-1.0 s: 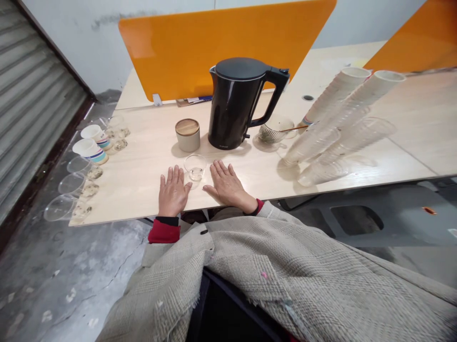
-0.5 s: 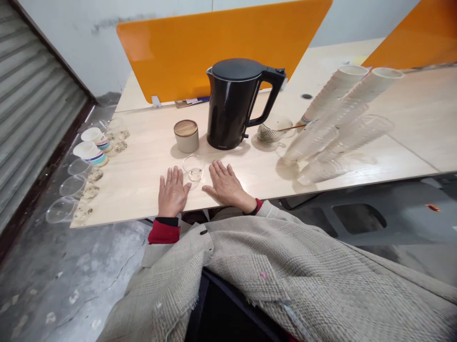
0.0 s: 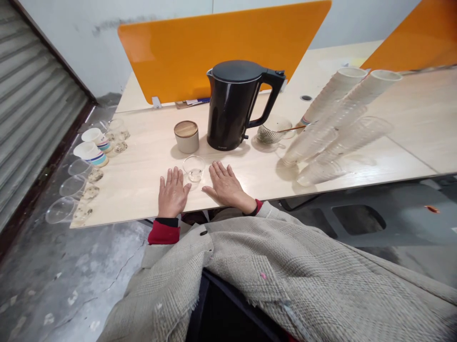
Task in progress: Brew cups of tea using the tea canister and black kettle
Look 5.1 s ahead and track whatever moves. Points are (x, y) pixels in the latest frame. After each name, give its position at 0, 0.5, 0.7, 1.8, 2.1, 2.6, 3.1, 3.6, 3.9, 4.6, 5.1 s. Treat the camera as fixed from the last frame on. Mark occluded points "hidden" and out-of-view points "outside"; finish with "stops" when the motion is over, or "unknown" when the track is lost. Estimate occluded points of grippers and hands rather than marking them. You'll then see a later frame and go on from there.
long gold spoon: (287, 130) (287, 130) (287, 130) (284, 122) (304, 108) (247, 126) (198, 161) (203, 163) (202, 167) (197, 170) (200, 168)

